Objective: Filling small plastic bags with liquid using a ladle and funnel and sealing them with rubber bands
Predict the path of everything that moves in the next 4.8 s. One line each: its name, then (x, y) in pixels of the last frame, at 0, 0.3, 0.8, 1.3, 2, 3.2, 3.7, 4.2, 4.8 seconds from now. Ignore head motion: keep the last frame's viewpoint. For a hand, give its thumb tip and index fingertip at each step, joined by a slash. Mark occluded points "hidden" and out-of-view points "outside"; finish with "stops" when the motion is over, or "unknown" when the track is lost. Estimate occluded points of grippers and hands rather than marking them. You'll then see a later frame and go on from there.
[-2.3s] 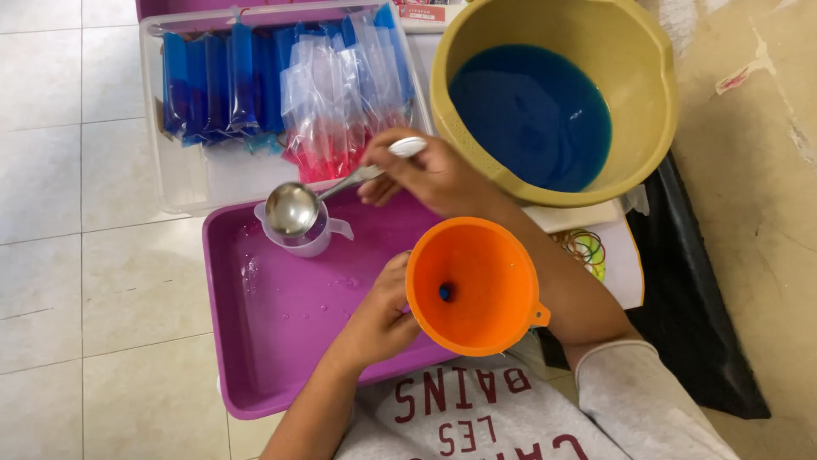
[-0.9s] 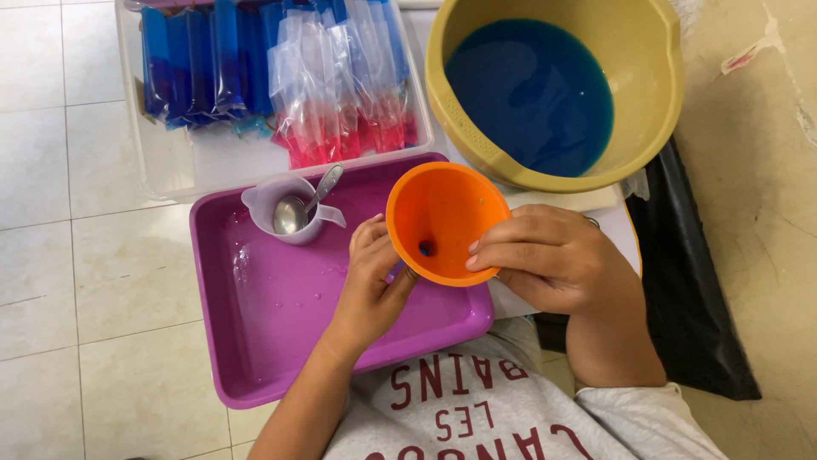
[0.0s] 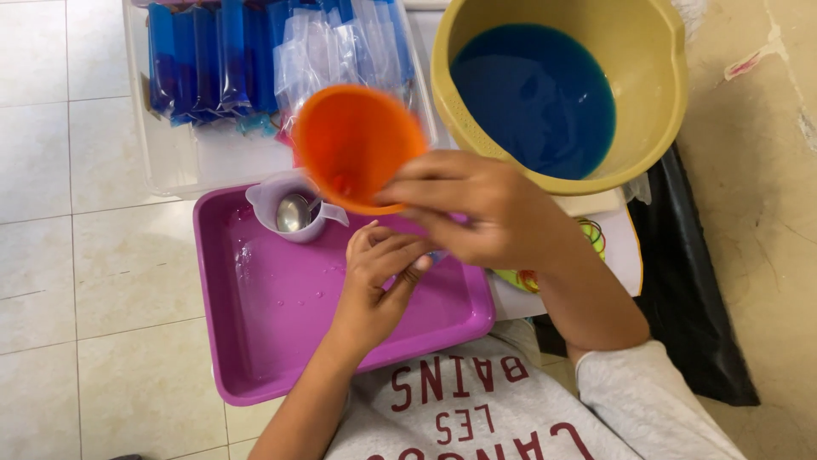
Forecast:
orange funnel: (359, 149) (261, 174) (282, 196) stops
narrow plastic bag of blue liquid: (434, 258) (434, 263) (423, 253) (424, 247) (489, 218) (565, 213) (527, 208) (440, 254) (420, 257)
left hand: (429, 260)/(440, 252) (431, 263)/(443, 249) (417, 258)/(431, 235) (422, 254)/(429, 223) (489, 279)/(479, 200) (575, 270)/(578, 256) (527, 262)/(509, 199) (447, 242)/(443, 233) (425, 252)/(424, 245)
right hand: (410, 212)/(382, 195) (294, 210)/(307, 211) (427, 225)/(432, 214) (431, 250)/(428, 239) (523, 208)/(537, 204) (585, 114)/(590, 116) (572, 178)/(581, 178) (455, 234)/(464, 231) (436, 250)/(440, 242)

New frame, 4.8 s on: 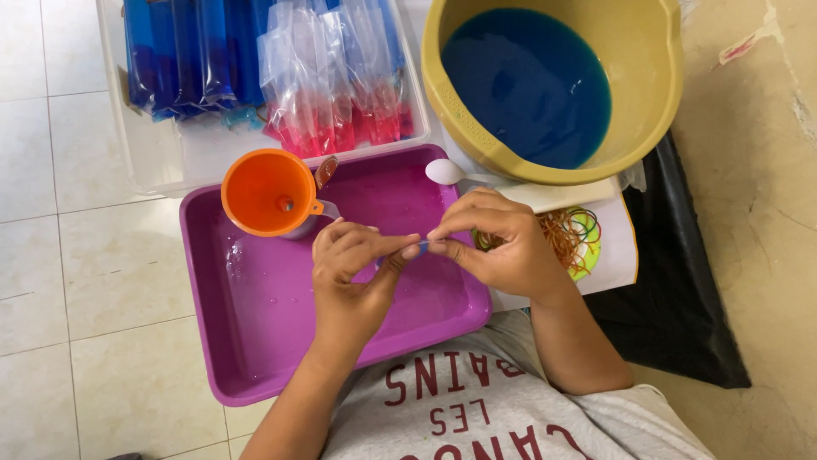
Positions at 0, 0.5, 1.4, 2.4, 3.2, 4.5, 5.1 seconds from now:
narrow plastic bag of blue liquid: (411, 252) (420, 252) (406, 271) hidden (402, 243) (433, 266) (434, 262)
left hand: (417, 246)/(416, 239) (414, 251)/(414, 243) (412, 266)/(425, 233) (413, 256)/(419, 254) (405, 227)/(414, 230) (421, 242)/(440, 251) (396, 250)/(431, 244)
right hand: (428, 245)/(432, 236) (426, 246)/(431, 243) (417, 265)/(417, 253) (404, 262)/(405, 252) (383, 293)/(375, 206) (445, 284)/(418, 248) (451, 242)/(392, 234)

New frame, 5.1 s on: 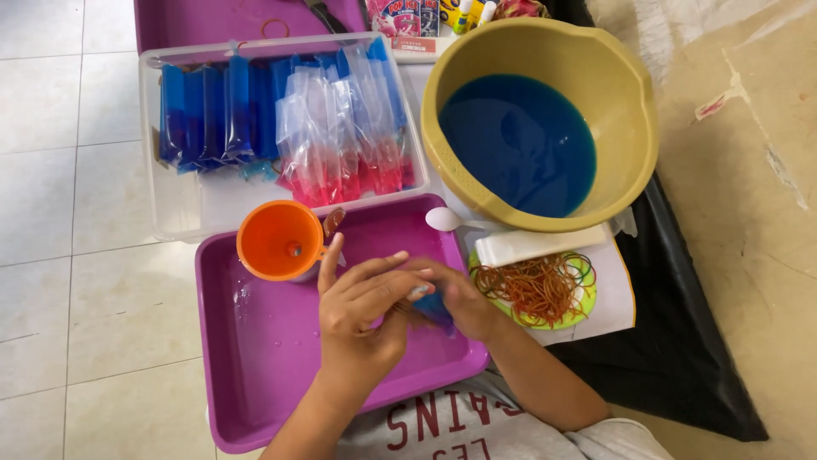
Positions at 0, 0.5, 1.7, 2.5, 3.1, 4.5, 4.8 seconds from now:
narrow plastic bag of blue liquid: (431, 305) (427, 306) (419, 310) (420, 313) (409, 317) hidden (411, 307)
left hand: (396, 294)/(428, 289) (403, 294)/(428, 289) (383, 310)/(413, 298) (390, 302)/(416, 298) (409, 300)/(420, 306) (393, 302)/(416, 294) (388, 301)/(413, 294)
right hand: (448, 287)/(392, 279) (457, 332)/(410, 278) (391, 330)/(404, 325) (395, 327)/(414, 324) (439, 316)/(394, 300) (407, 310)/(413, 297) (398, 342)/(387, 282)

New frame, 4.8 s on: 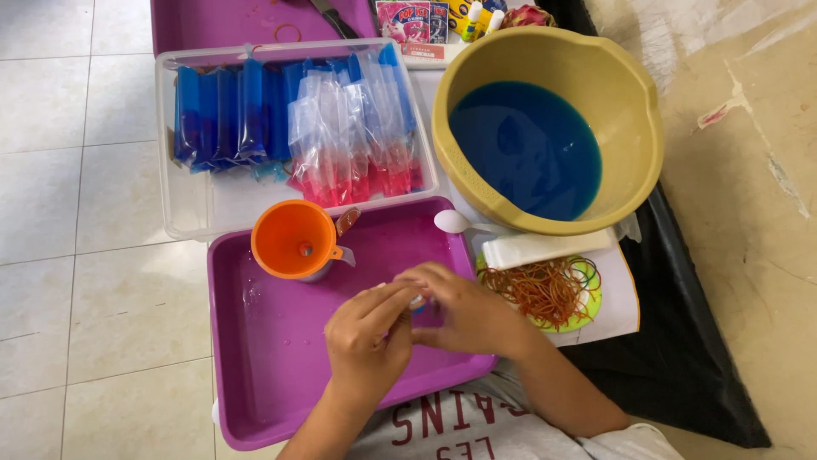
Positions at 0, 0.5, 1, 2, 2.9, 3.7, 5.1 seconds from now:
narrow plastic bag of blue liquid: (419, 307) (427, 322) (430, 316) (421, 310) (420, 310) (414, 309) (402, 298)
red rubber band: hidden hidden hidden (501, 263) (492, 255) (502, 255) (403, 299)
left hand: (397, 300)/(423, 292) (420, 319)/(433, 309) (414, 313)/(435, 304) (410, 306)/(431, 302) (403, 305)/(431, 300) (405, 301)/(425, 300) (405, 278)/(409, 274)
right hand: (405, 341)/(395, 282) (411, 335)/(395, 320) (417, 342)/(398, 308) (509, 274)/(501, 270) (504, 256)/(501, 242) (500, 259)/(505, 245) (411, 304)/(407, 302)

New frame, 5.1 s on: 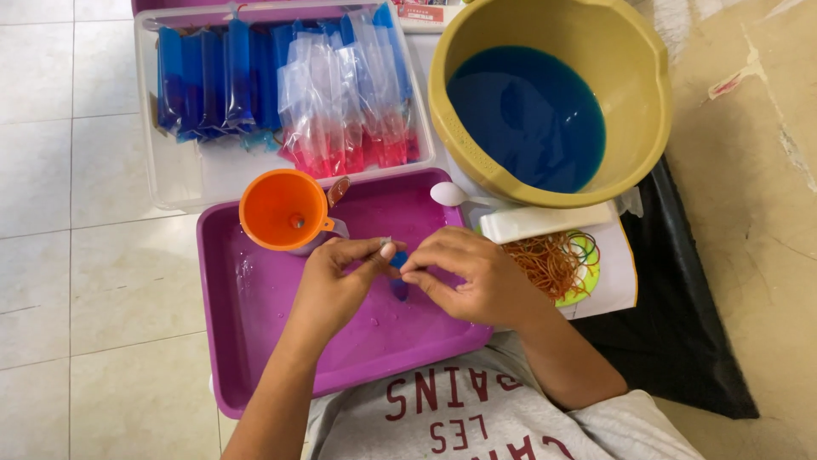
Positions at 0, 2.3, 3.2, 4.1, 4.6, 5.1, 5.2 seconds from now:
narrow plastic bag of blue liquid: (398, 270) (496, 303) (383, 284) (422, 307) (405, 267) (412, 249) (414, 250)
red rubber band: (400, 270) hidden hidden (442, 302) (425, 268) (408, 234) (411, 238)
left hand: (402, 249)/(406, 245) (425, 275)/(448, 263) (406, 297)/(440, 293) (398, 291)/(427, 296) (388, 241)/(405, 248) (399, 231)/(406, 239) (400, 234)/(406, 242)
right hand: (407, 275)/(404, 272) (448, 282)/(438, 291) (439, 265)/(415, 254) (452, 301)/(479, 284) (457, 232)/(466, 210) (404, 263)/(407, 262) (406, 264)/(405, 262)

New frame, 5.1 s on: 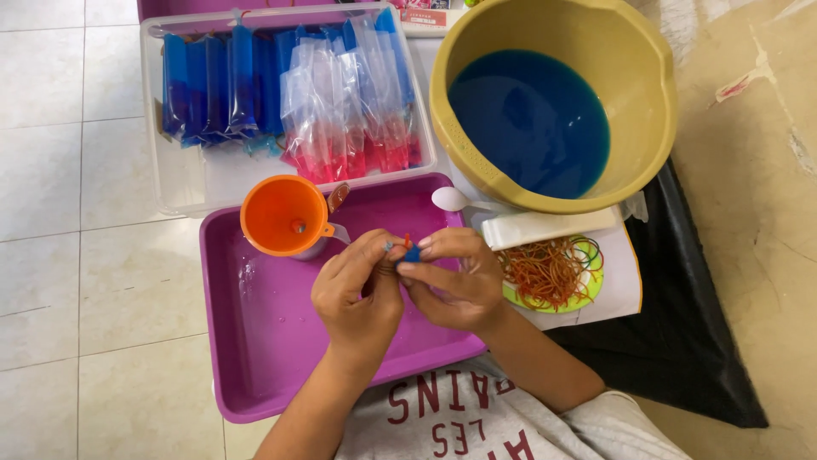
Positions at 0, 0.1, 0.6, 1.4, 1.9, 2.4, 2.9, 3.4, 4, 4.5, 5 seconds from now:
narrow plastic bag of blue liquid: (411, 256) (412, 256) (407, 259) (411, 259) (413, 265) (410, 263) (404, 264) (399, 267) (415, 272) (408, 267) (420, 284)
red rubber band: (407, 240) (409, 244) (406, 245) (416, 247) (416, 250) (415, 246) (412, 245) (400, 238) (418, 256) (411, 251) (427, 273)
left hand: (398, 238)/(405, 246) (398, 240)/(405, 248) (395, 241)/(402, 247) (399, 248)/(408, 252) (403, 243)/(410, 255) (398, 242)/(407, 252) (398, 241)/(405, 251) (385, 238)/(394, 250) (398, 251)/(409, 260) (394, 249)/(402, 255) (409, 264)/(413, 268)
right hand: (403, 269)/(405, 268) (405, 270)/(403, 269) (407, 272)/(404, 260) (408, 269)/(408, 265) (426, 241)/(423, 237) (440, 233)/(448, 212) (403, 276)/(414, 258) (401, 255)/(408, 248) (422, 249)/(423, 233) (419, 259)/(426, 231) (434, 279)/(452, 230)

